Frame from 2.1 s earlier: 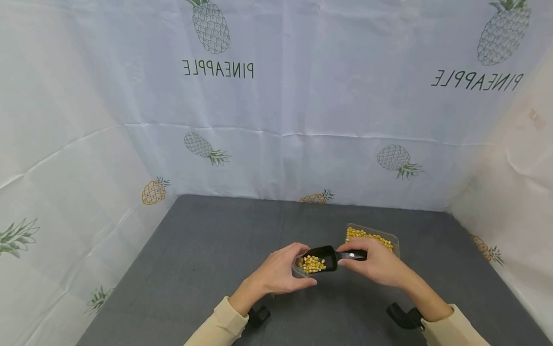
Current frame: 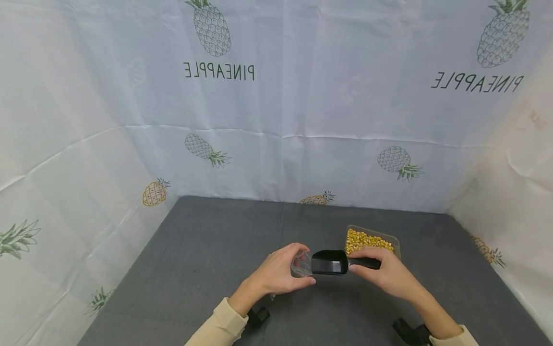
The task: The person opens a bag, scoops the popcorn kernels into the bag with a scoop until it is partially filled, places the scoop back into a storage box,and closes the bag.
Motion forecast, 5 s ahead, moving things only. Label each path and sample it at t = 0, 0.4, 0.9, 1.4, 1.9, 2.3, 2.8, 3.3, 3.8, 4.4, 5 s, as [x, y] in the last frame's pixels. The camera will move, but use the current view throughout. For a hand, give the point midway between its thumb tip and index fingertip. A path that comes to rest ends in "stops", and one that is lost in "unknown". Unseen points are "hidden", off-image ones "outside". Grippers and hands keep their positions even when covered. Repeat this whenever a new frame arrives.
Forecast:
black plastic scoop: [337, 262] [345, 264] [351, 263] [364, 262] [376, 260] [386, 258] [395, 256] [395, 255] [388, 255] [380, 252] [382, 253]
right hand: [350, 266] [359, 267] [366, 265] [379, 266] [392, 265] [403, 264] [411, 261] [410, 259] [402, 260] [388, 258] [392, 259]

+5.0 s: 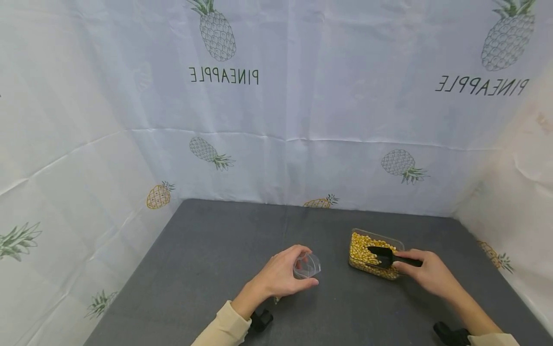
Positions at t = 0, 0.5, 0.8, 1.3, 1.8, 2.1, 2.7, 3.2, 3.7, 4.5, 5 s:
black plastic scoop: [387, 257] [396, 260] [397, 260] [394, 256] [385, 254] [377, 255] [361, 257] [349, 257] [336, 260] [333, 260] [327, 261]
right hand: [397, 263] [409, 266] [413, 267] [412, 262] [402, 260] [394, 260] [376, 260] [364, 262] [351, 264] [347, 261] [338, 264]

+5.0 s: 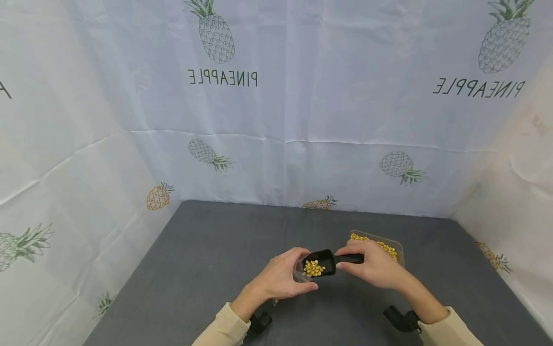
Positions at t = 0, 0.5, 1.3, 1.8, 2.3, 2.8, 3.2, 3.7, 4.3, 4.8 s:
black plastic scoop: [326, 262] [322, 262] [333, 263] [342, 264] [355, 265] [370, 265] [382, 261] [393, 258] [400, 258] [397, 257]
right hand: [337, 266] [331, 266] [346, 266] [358, 266] [370, 267] [386, 267] [399, 265] [410, 263] stops

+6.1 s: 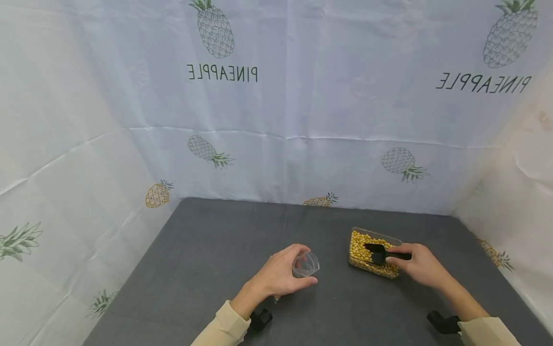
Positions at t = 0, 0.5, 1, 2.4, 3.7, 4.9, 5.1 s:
black plastic scoop: [381, 254] [381, 254] [389, 256] [389, 255] [352, 253] [330, 258] [328, 258]
right hand: [389, 259] [389, 259] [400, 261] [404, 260] [368, 256] [344, 260] [341, 260]

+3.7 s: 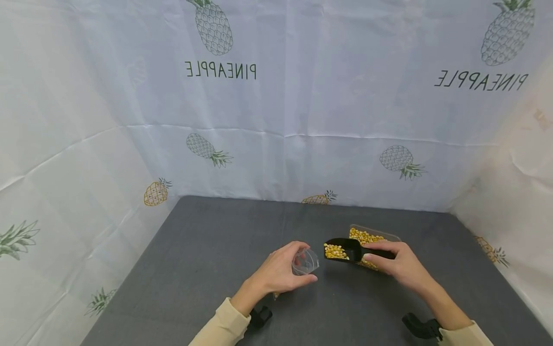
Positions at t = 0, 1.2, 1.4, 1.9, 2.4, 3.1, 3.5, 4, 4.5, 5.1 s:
black plastic scoop: [351, 250] [329, 255] [327, 255] [323, 256] [319, 256] [333, 255] [343, 256] [360, 259] [374, 257] [395, 253]
left hand: [314, 266] [314, 266] [314, 267] [313, 266] [312, 265] [313, 265] [313, 263] [310, 259] [307, 255] [312, 262]
right hand: [366, 253] [343, 257] [340, 257] [332, 259] [328, 261] [347, 257] [358, 258] [374, 261] [391, 261] [411, 259]

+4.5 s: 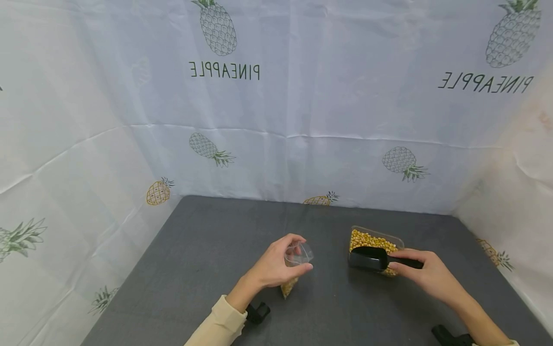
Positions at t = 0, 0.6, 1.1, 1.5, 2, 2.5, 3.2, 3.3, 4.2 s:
black plastic scoop: [376, 259] [397, 255] [405, 252] [405, 248] [399, 246] [392, 247] [386, 248] stops
left hand: [309, 256] [314, 263] stops
right hand: [393, 262] [413, 260] [420, 256] [417, 251] [410, 251] [401, 253] [394, 253] stops

